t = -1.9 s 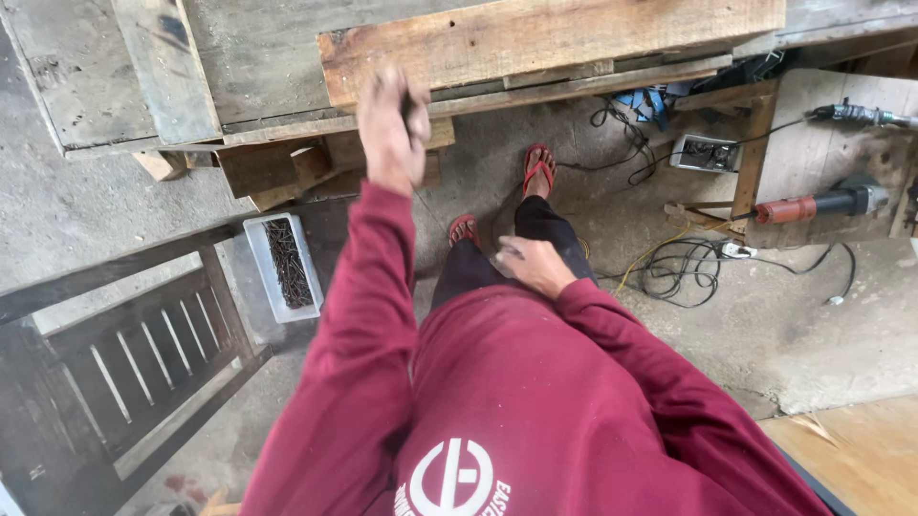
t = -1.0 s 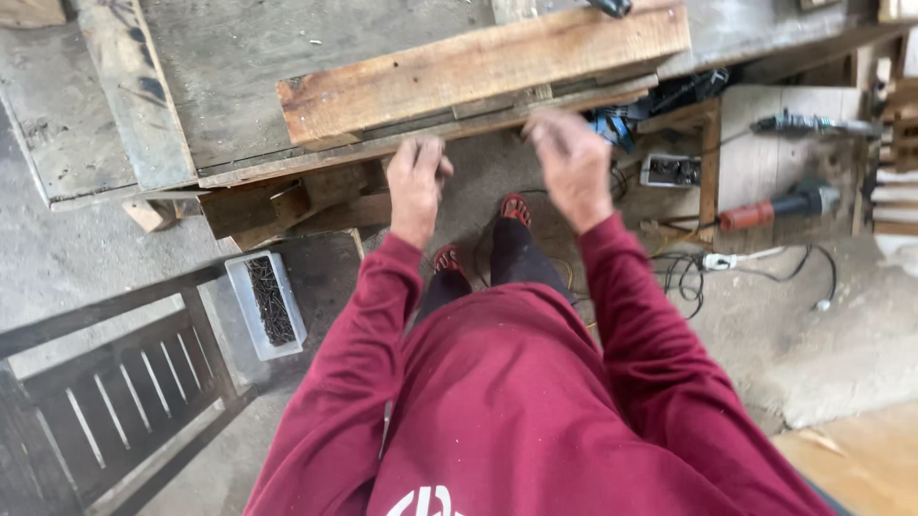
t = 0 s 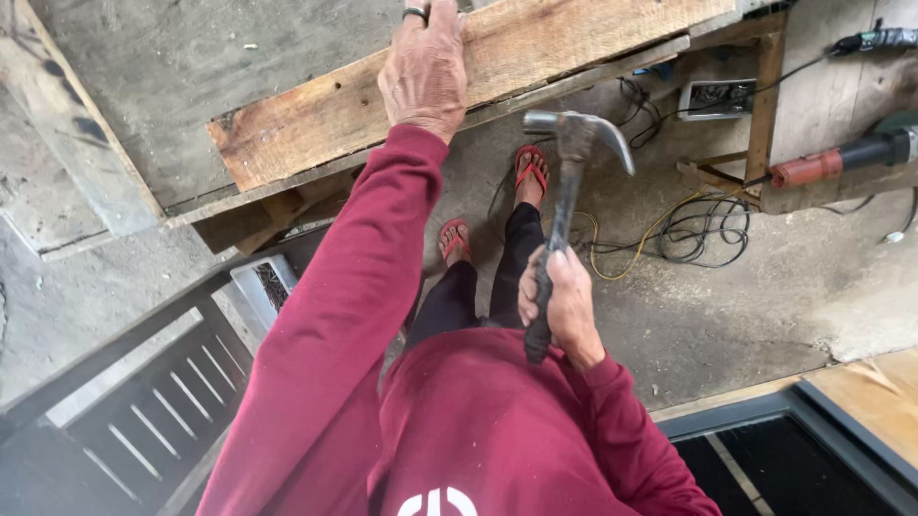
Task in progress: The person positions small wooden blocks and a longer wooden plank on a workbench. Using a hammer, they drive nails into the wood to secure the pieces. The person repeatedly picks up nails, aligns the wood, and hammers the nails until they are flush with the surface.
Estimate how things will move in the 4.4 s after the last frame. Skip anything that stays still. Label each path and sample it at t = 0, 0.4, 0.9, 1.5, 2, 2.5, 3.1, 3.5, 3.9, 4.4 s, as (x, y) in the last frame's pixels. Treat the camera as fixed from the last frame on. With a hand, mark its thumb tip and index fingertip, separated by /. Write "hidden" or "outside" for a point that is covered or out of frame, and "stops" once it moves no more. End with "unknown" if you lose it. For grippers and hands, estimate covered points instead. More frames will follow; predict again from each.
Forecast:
claw hammer with black grip: (562, 215) (532, 174) (520, 173) (517, 174) (512, 177) (513, 175) (573, 277) (575, 190) (547, 172) (512, 132)
small bunch of nails: hidden hidden hidden hidden hidden hidden (334, 245) (413, 143) (428, 33) (444, 41)
left hand: (460, 27)/(446, 17) (455, 34)/(450, 8) (454, 41)/(452, 11) (456, 36)/(452, 21) (455, 33)/(447, 13) (448, 45)/(450, 23) (310, 221)/(324, 227) (429, 146)/(430, 135) (450, 33)/(445, 18) (455, 47)/(455, 31)
right hand: (552, 251)/(535, 258) (547, 170)/(516, 190) (547, 159)/(516, 181) (533, 168)/(504, 191) (529, 171)/(497, 195) (528, 174)/(499, 195) (550, 306)/(557, 295) (540, 265)/(543, 239) (533, 237)/(535, 230) (522, 195)/(525, 194)

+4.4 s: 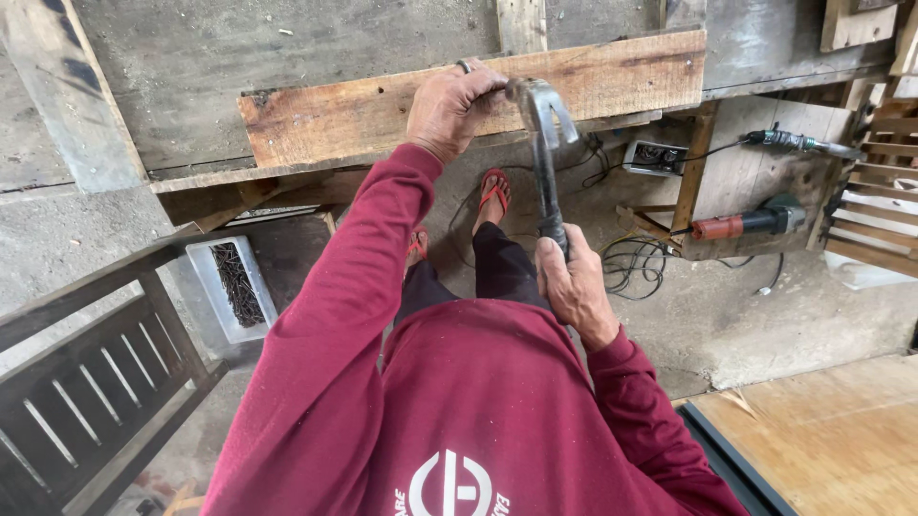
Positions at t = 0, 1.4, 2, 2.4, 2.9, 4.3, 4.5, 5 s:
long reddish-brown wooden plank: (480, 97) (478, 96) (479, 103) (488, 90) (488, 90) (439, 119) (438, 123) (450, 109)
claw hammer with black grip: (548, 186) (614, 146) (595, 144) (555, 170) (564, 153) (556, 160) (666, 61) (572, 130)
small bunch of nails: (495, 90) (437, 56) (427, 55) (431, 91) (443, 91) (355, 48) stops
left hand: (504, 98)/(507, 83) (444, 40)/(444, 30) (442, 48)/(438, 47) (422, 57)/(419, 61) (466, 83)/(459, 76) (356, 32)/(354, 17) (357, 35)/(357, 25) (364, 35)/(369, 30)
right hand: (549, 244)/(546, 239) (603, 220)/(596, 223) (590, 229)/(587, 228) (554, 213)/(554, 222) (564, 201)/(570, 210) (552, 219)/(558, 226) (651, 220)/(620, 195) (591, 225)/(590, 225)

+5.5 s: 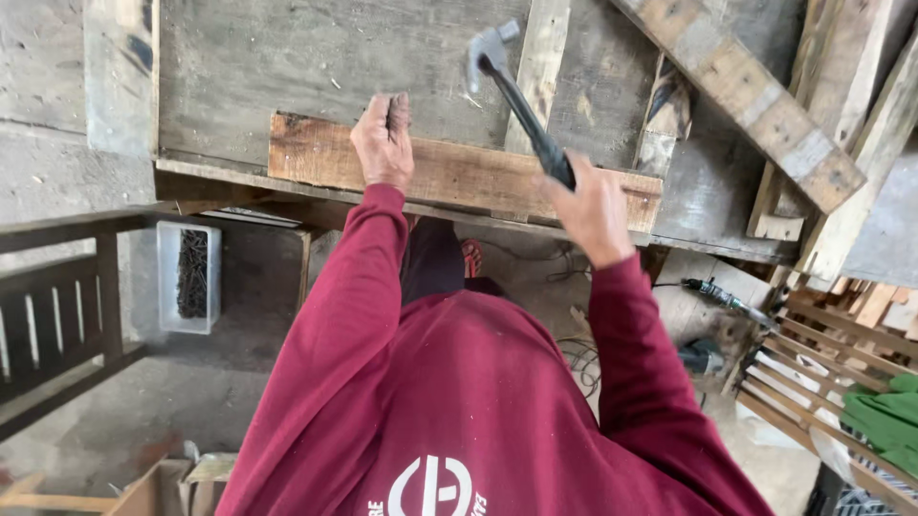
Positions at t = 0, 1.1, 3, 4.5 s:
long reddish-brown wooden plank: (466, 175) outside hidden hidden
small bunch of nails: (390, 115) outside hidden hidden
left hand: (401, 101)/(399, 111) outside outside (356, 181)/(371, 179)
right hand: (541, 189)/(555, 172) outside unknown

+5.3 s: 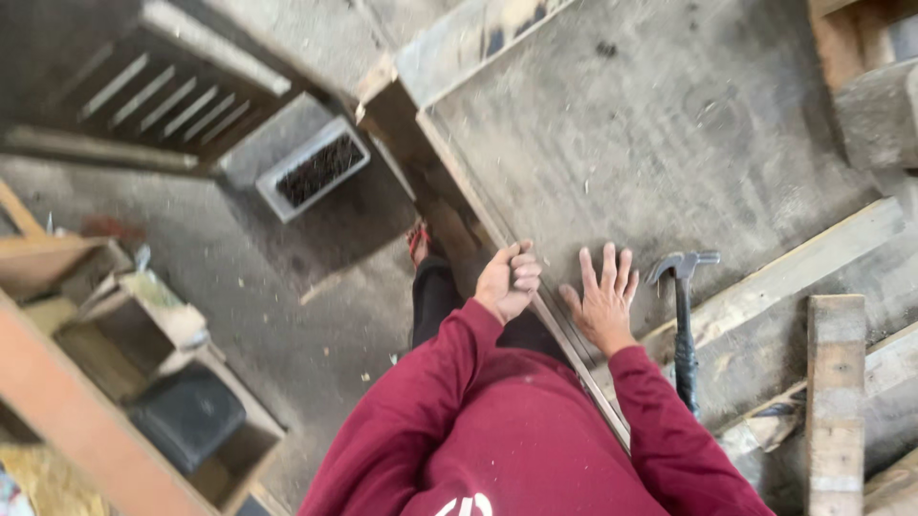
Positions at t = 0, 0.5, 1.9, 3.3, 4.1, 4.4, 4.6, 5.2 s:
pale wooden block: outside outside (582, 2) (584, 92) stops
grey-brown wooden block: hidden hidden outside (664, 33) (689, 134) (650, 194) (649, 201) (619, 207)
dark reddish wooden block: hidden hidden hidden outside (626, 274) (610, 262) stops
left hand: (519, 247)/(525, 247) (518, 121)/(528, 129) (542, 33)/outside outside (688, 175)/(638, 143) (648, 201)/(606, 196) (638, 207)/(607, 203) (533, 236)/(572, 163)
right hand: (563, 292)/(586, 252) (575, 200)/(612, 165) (614, 35)/outside outside (576, 266)/(665, 308) (579, 277)/(646, 283) (578, 277)/(669, 269) (585, 279)/(648, 244)

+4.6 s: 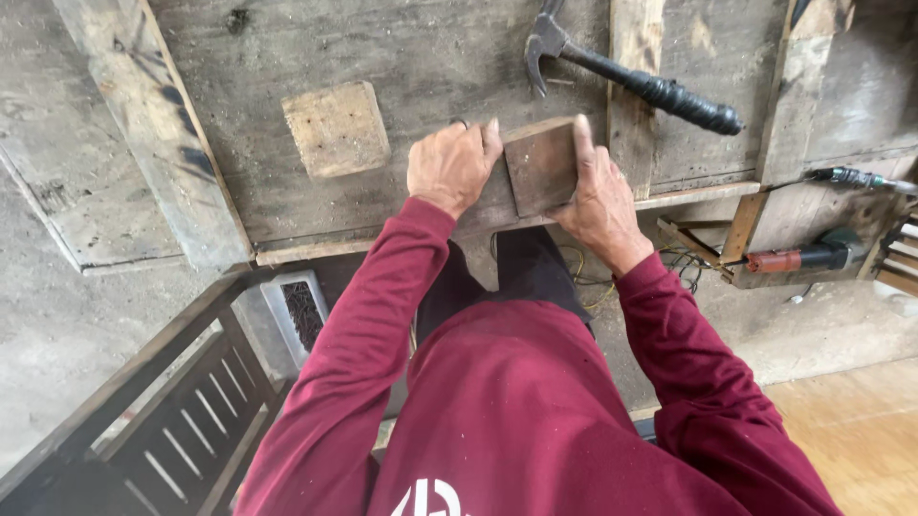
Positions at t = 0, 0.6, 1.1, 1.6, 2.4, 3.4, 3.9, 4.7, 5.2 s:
dark reddish wooden block: (544, 166) (545, 188) (541, 188) (547, 171) (551, 203) (549, 184) stops
left hand: (495, 126)/(475, 150) (473, 255)/(413, 168) (491, 237)/(424, 145) (487, 236)/(435, 156) (491, 235)/(443, 156) (432, 168)/(416, 145) (467, 254)/(444, 191) (471, 237)/(441, 158) (462, 232)/(441, 154)
right hand: (541, 215)/(586, 118) (545, 219)/(542, 148) (545, 222)/(546, 148) (559, 222)/(554, 134) (547, 236)/(558, 160) (551, 227)/(566, 140) (541, 223)/(554, 139) (542, 223)/(561, 137) (543, 220)/(563, 136)

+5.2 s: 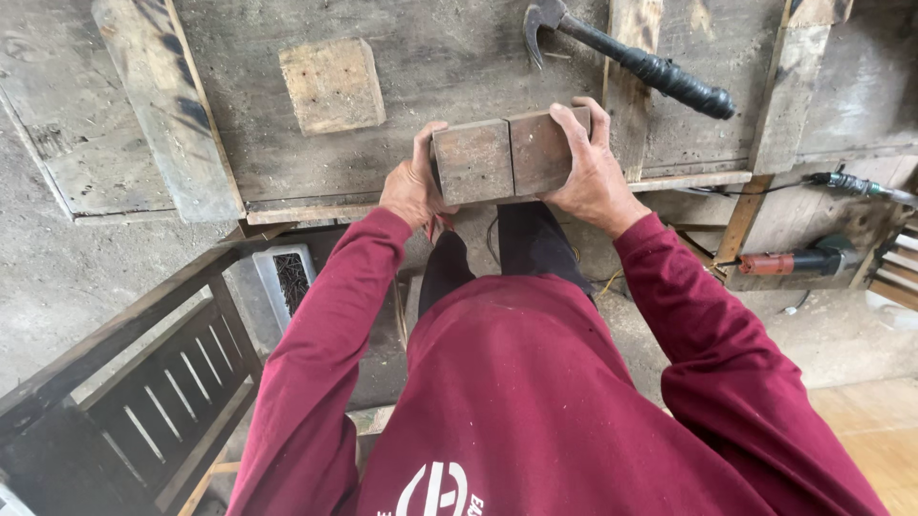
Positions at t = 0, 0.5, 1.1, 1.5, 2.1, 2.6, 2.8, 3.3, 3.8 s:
grey-brown wooden block: (473, 162) (481, 162) (478, 167) (495, 166) (582, 148) (606, 147) (602, 153) (574, 165) (550, 165)
dark reddish wooden block: (542, 152) (550, 160) (548, 157) (553, 162) (716, 153) (722, 128) (753, 133) (729, 140) (729, 140)
left hand: (454, 204)/(434, 121) (467, 210)/(440, 120) (448, 189)/(426, 117) (485, 219)/(461, 109) (566, 197)/(556, 109) (593, 203)/(580, 108) (595, 202)/(581, 103) (484, 165)/(417, 131) (318, 137)/(263, 68)
right hand: (533, 193)/(554, 104) (547, 207)/(566, 119) (540, 210)/(568, 120) (543, 211)/(576, 120) (695, 196)/(774, 103) (716, 180)/(771, 89) (745, 181)/(795, 93) (694, 215)/(777, 135) (539, 201)/(568, 123)

